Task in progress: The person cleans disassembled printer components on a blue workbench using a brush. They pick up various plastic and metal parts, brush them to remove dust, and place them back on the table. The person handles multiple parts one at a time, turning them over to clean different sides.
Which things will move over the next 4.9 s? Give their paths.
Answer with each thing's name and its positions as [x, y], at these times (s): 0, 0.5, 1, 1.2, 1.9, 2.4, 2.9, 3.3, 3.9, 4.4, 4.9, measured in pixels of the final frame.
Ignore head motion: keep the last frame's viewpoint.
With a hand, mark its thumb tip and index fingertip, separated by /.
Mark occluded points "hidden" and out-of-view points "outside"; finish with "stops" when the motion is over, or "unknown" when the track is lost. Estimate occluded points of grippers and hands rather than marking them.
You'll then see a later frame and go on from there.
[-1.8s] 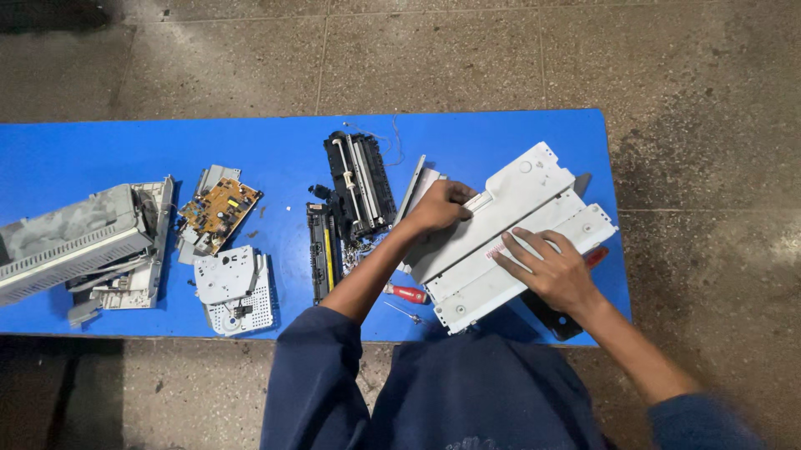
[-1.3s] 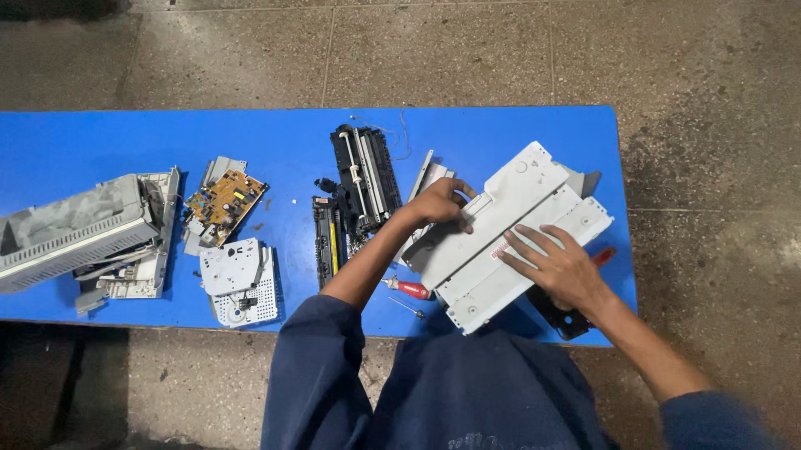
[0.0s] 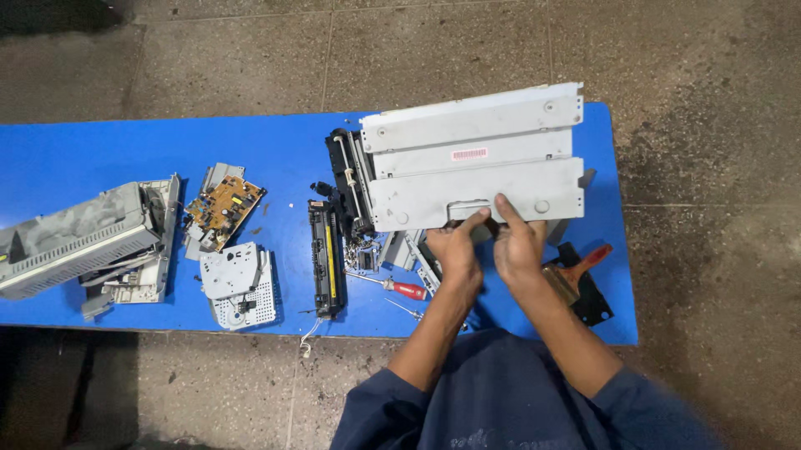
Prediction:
large grey metal plate with red label: [476, 160] [529, 219] [502, 235] [501, 238] [501, 240] [507, 234] [501, 241] [500, 240] [504, 233] [505, 238] [507, 241]
left hand: [486, 211]/[455, 195] [405, 272]/[404, 259] [418, 262]/[416, 254] [420, 260]/[418, 252] [426, 254]/[423, 253] [424, 253]/[424, 253] [424, 254]/[423, 257] [428, 259]/[422, 257] [429, 256]/[425, 257] stops
right hand: [499, 201]/[511, 183] [574, 224]/[576, 202] [533, 239]/[533, 229] [533, 243]/[533, 234] [534, 242]/[533, 233] [539, 239]/[539, 228] [533, 243]/[537, 231] [532, 244]/[535, 235] [533, 235]/[536, 227] [534, 241]/[537, 232] [535, 244]/[537, 234]

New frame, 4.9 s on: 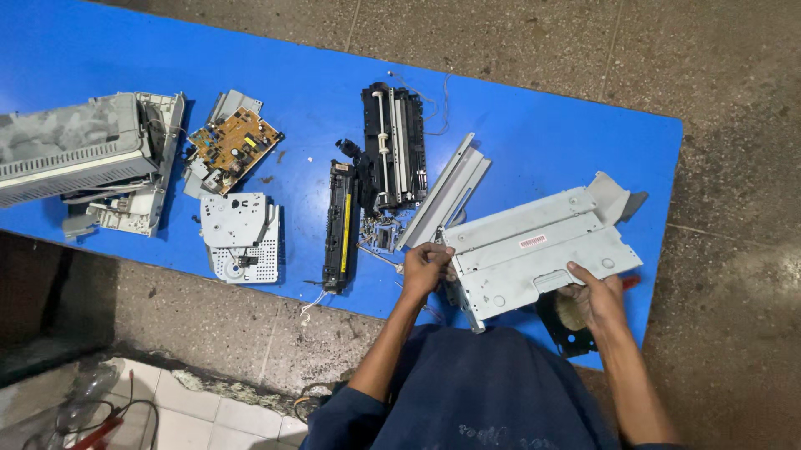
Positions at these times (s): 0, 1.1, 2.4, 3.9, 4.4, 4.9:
right hand: [572, 264]/[574, 252] [571, 260]/[573, 249] [572, 256]/[573, 242] [584, 255]/[585, 244] [584, 255]/[590, 241] [573, 266]/[577, 251]

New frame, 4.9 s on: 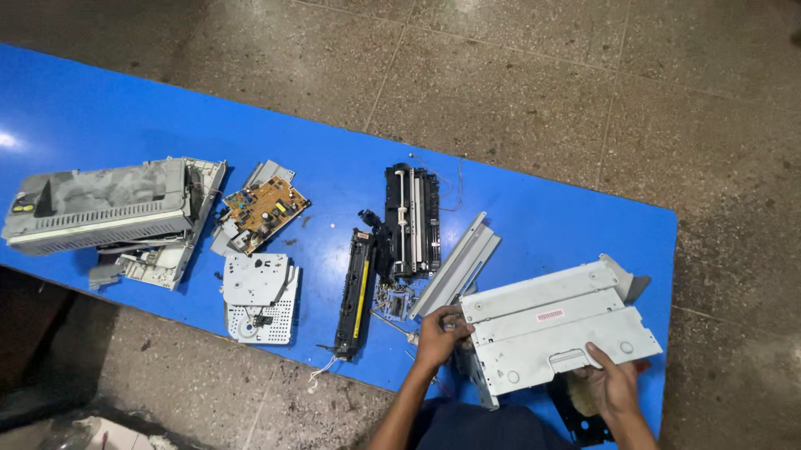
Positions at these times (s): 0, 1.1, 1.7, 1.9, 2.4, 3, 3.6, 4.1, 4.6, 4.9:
large grey metal plate with red label: [557, 326] [554, 320] [555, 324] [550, 319] [550, 312] [553, 316] [545, 316] stops
narrow metal side frame bracket: [474, 363] [473, 343] [471, 342] [472, 338] [473, 342] [473, 343] [470, 342] [472, 350] stops
left hand: [471, 327]/[466, 311] [468, 334]/[468, 323] [475, 352]/[470, 334] [473, 348]/[472, 334] [473, 349]/[473, 337] [476, 354]/[472, 337] [478, 358]/[472, 338] [475, 329]/[470, 336] [465, 301]/[462, 301] [462, 303]/[453, 288]
right hand: [592, 347]/[595, 331] [589, 343]/[589, 329] [589, 343]/[591, 329] [584, 341]/[585, 327] [581, 335]/[581, 322] [585, 338]/[585, 324] [577, 336]/[578, 323] stops

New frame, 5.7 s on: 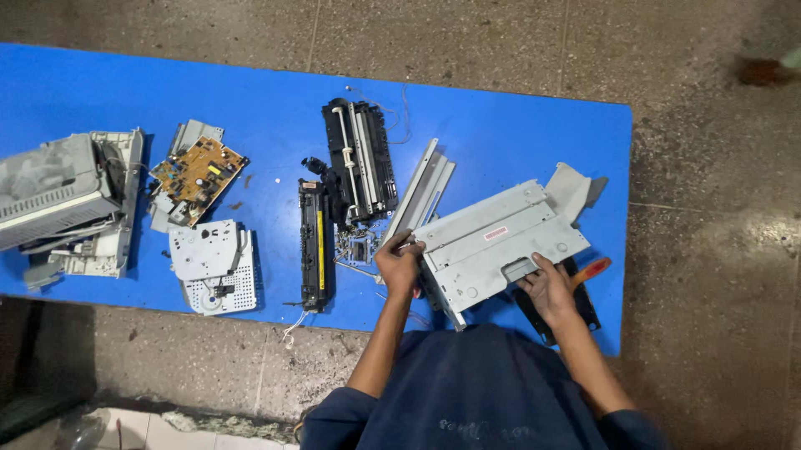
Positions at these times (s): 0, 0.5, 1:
narrow metal side frame bracket: [436, 288] [431, 292] [417, 275]
right hand: [538, 256]/[537, 248] [518, 250]/[542, 216] [427, 303]/[424, 275]

